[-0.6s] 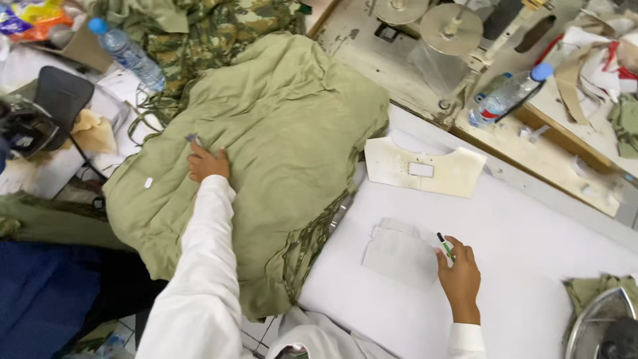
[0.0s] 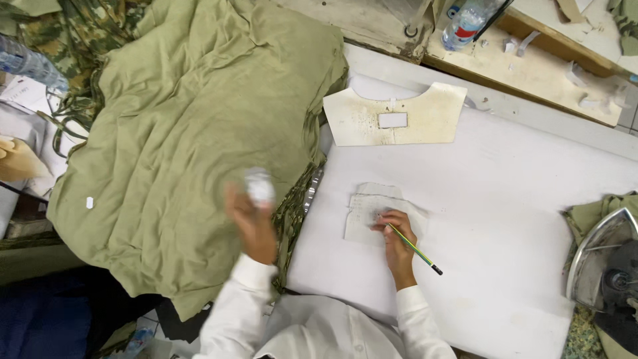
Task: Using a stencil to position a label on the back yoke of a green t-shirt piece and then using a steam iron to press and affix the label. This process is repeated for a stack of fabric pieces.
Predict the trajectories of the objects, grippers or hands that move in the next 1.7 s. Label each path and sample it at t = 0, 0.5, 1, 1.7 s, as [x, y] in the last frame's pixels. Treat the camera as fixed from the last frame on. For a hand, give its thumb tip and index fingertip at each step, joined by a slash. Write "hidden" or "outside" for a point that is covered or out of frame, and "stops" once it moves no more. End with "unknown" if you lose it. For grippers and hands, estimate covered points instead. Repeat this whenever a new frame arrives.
green and black pencil: [414, 248] [404, 254] stops
small stack of printed labels: [259, 186] [349, 216] stops
left hand: [270, 200]/[231, 189] [346, 233]/[352, 215] [345, 231]/[350, 213] [352, 233]/[359, 224]
right hand: [391, 231]/[383, 226] [379, 234]/[380, 237] stops

